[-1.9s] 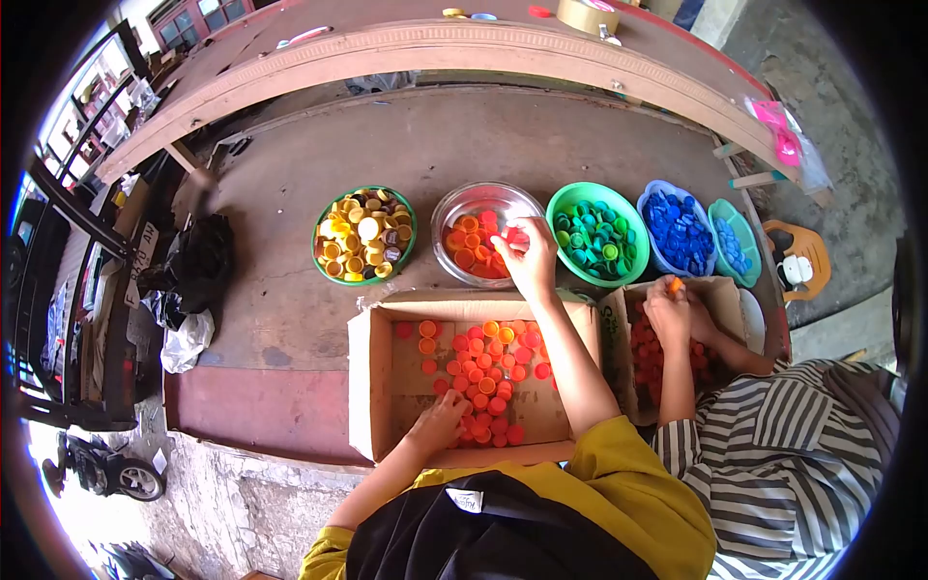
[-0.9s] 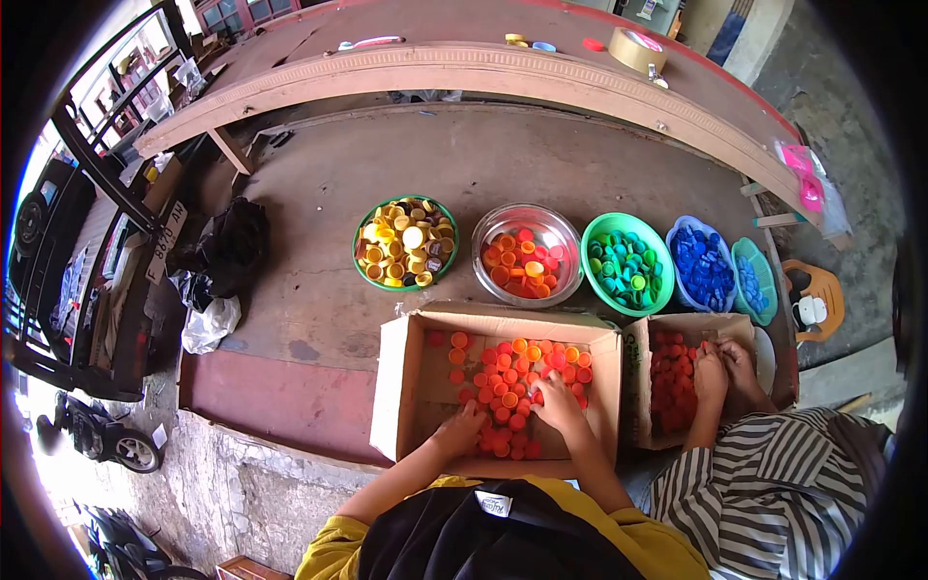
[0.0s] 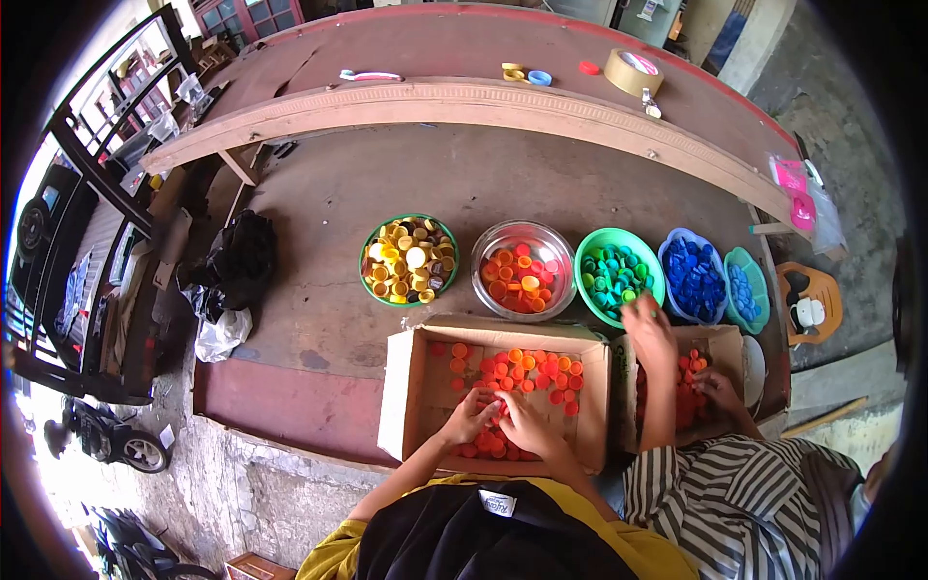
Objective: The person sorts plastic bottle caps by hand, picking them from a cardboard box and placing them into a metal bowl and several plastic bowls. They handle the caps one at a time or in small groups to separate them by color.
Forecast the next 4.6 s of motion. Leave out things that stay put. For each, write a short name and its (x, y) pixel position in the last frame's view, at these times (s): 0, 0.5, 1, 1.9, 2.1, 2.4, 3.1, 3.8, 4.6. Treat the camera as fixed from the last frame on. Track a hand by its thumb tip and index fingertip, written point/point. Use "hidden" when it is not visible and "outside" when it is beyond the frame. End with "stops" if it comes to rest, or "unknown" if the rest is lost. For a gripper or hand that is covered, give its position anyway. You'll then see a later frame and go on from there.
left hand: (496, 404)/(495, 395) (499, 400)/(500, 391) (539, 285)/(524, 259) (469, 449)/(481, 427) (470, 447)/(481, 426) (475, 447)/(483, 426) (487, 440)/(480, 425) (507, 386)/(501, 383) (510, 389)/(500, 383)
right hand: (501, 417)/(499, 393) (505, 420)/(509, 387) (531, 422)/(528, 405) (544, 282)/(566, 254) (552, 347)/(562, 325) (544, 412)/(551, 392) (544, 412)/(548, 398) (531, 409)/(539, 392) (533, 374)/(532, 360)

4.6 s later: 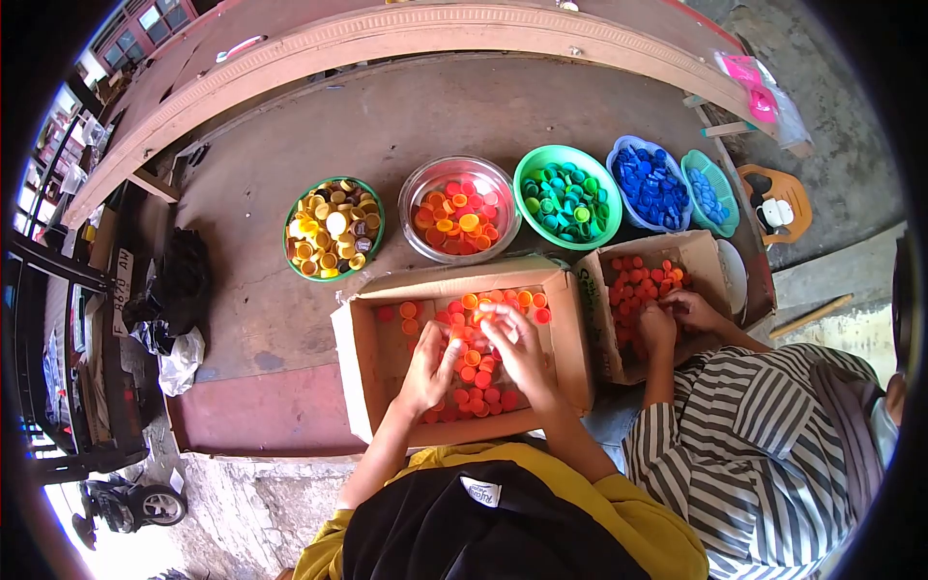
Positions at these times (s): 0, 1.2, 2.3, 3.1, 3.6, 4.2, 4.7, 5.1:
left hand: (464, 344)/(452, 340) (435, 327)/(410, 294) (491, 395)/(488, 368) (490, 390)/(482, 360) (478, 330)/(466, 303) (442, 327)/(430, 306) (454, 401)/(453, 380) (448, 393)/(447, 375)
right hand: (485, 322)/(481, 307) (521, 367)/(525, 343) (514, 371)/(515, 355) (488, 379)/(486, 373) (503, 356)/(506, 349) (507, 326)/(508, 310) (518, 254)/(515, 237) (533, 333)/(533, 309)

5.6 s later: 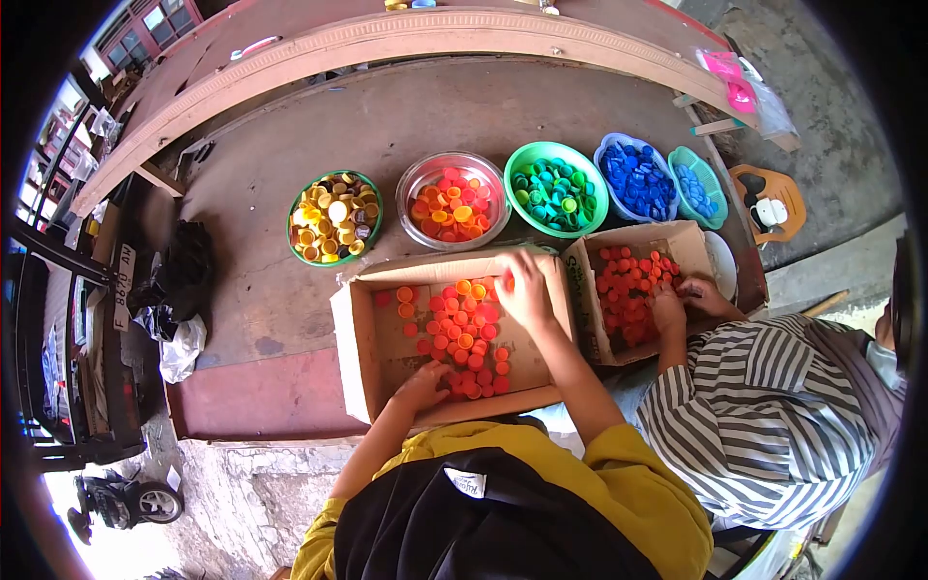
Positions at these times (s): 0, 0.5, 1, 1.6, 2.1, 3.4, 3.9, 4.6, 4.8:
red bottle cap: hidden hidden (495, 326) (492, 346) (493, 349) hidden hidden hidden hidden
bunch of orange bottle caps: hidden hidden hidden (524, 288) (524, 288) (512, 290) (494, 214) (468, 193) (471, 186)
left hand: (446, 394)/(452, 374) (439, 380)/(439, 369) (429, 348)/(428, 346) (411, 340)/(416, 342) (461, 220)/(443, 196) (436, 356)/(430, 332) stops
right hand: (503, 277)/(501, 263) (490, 252)/(487, 241) (497, 334)/(494, 320) (491, 354)/(488, 340) (491, 352)/(489, 339) (509, 309)/(511, 295) (477, 220)/(488, 203) (457, 196)/(457, 190) (459, 186)/(462, 177)

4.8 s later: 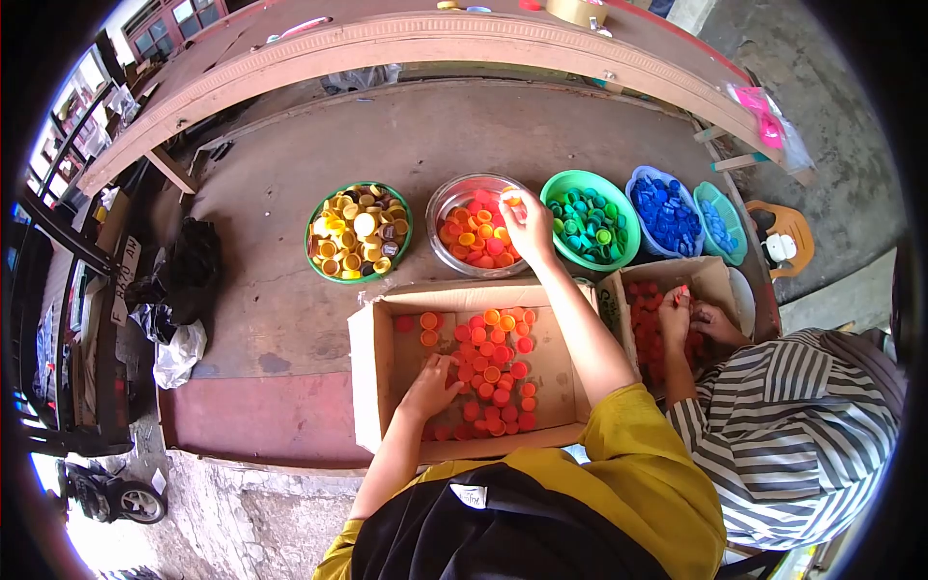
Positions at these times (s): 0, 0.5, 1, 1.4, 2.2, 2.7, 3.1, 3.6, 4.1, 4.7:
bunch of red bottle caps: hidden hidden hidden hidden (500, 389) (515, 371) (530, 298) hidden hidden hidden
left hand: (462, 385)/(455, 362) (456, 391)/(453, 366) (464, 391)/(458, 368) (467, 388)/(463, 366) (488, 382)/(487, 374) (501, 242)/(487, 208) (480, 371)/(480, 350) (466, 390)/(474, 372) (454, 365)/(450, 338) (458, 366)/(453, 340)
right hand: (502, 207)/(505, 198) (512, 341)/(514, 334) (527, 411)/(519, 395) (531, 401)/(527, 395) (493, 394)/(501, 384) (503, 380)/(506, 369) (515, 315)/(520, 288) (525, 329)/(529, 303) (526, 346)/(520, 325) (530, 344)/(523, 334)

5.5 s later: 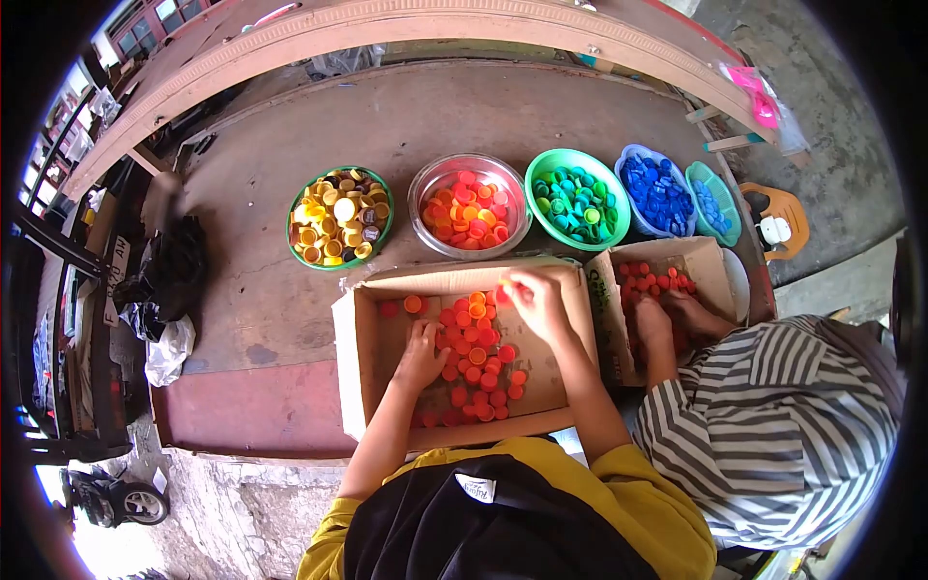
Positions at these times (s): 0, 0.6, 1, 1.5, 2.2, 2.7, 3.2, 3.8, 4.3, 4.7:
bunch of red and orange bottle caps: (512, 291) (502, 191) (492, 203) hidden hidden hidden hidden hidden hidden hidden
bunch of orange bottle caps: hidden (477, 303) (477, 303) (476, 302) (487, 298) (498, 294) (487, 190) (493, 190) (496, 181) (506, 189)
right hand: (508, 287)/(504, 280) (499, 187)/(499, 178) (498, 205)/(490, 184) (479, 324)/(480, 294) (474, 323)/(462, 312) (493, 289)/(493, 284) (486, 191)/(482, 181) (493, 189)/(490, 180) (494, 181)/(492, 174) (493, 189)/(499, 178)

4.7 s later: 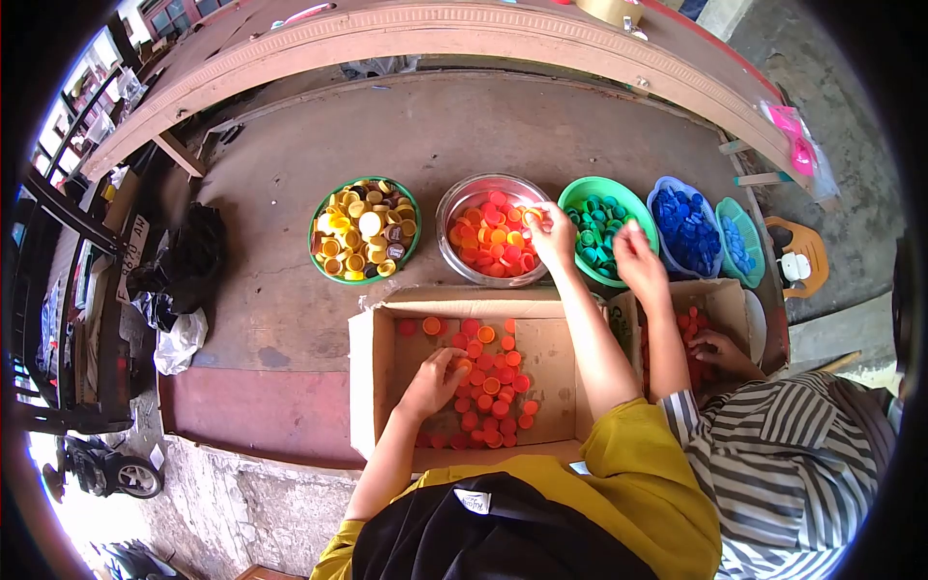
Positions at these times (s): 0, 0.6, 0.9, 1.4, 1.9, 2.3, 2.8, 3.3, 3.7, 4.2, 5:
bunch of orange bottle caps: hidden hidden hidden hidden (481, 337) (485, 346) (500, 312) (539, 247) hidden hidden hidden
orange bottle cap: (432, 325) (432, 325) (432, 325) (432, 325) (442, 331) (450, 336) (461, 343) hidden hidden hidden hidden
left hand: (466, 369)/(464, 354) (496, 271)/(490, 244) (493, 278)/(483, 237) (433, 354)/(415, 322) (473, 367)/(461, 333) (470, 369)/(472, 345) (466, 356)/(465, 346) (466, 360)/(468, 353) (466, 361)/(468, 354) (483, 247)/(488, 242) (514, 212)/(505, 200)
right hand: (525, 218)/(532, 205) (521, 387)/(523, 368) (507, 396)/(509, 356) (481, 379)/(485, 338) (486, 359)/(486, 325) (480, 358)/(482, 337) (501, 315)/(509, 297) (530, 253)/(547, 240) (521, 278)/(524, 256) (506, 386)/(504, 365) (506, 381)/(508, 363)

